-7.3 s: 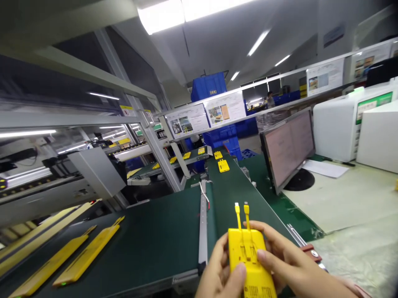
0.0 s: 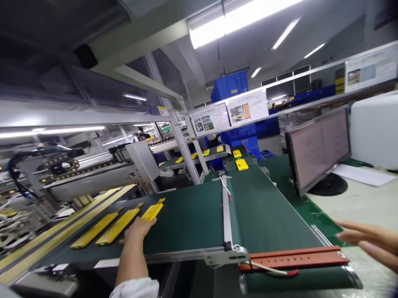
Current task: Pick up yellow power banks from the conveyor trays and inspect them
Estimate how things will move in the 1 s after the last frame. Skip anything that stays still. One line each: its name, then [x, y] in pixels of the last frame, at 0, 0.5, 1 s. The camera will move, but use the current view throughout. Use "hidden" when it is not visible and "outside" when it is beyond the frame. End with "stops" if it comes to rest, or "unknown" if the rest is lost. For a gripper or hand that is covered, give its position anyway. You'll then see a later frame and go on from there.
yellow power bank: hidden [242, 236] [271, 252]

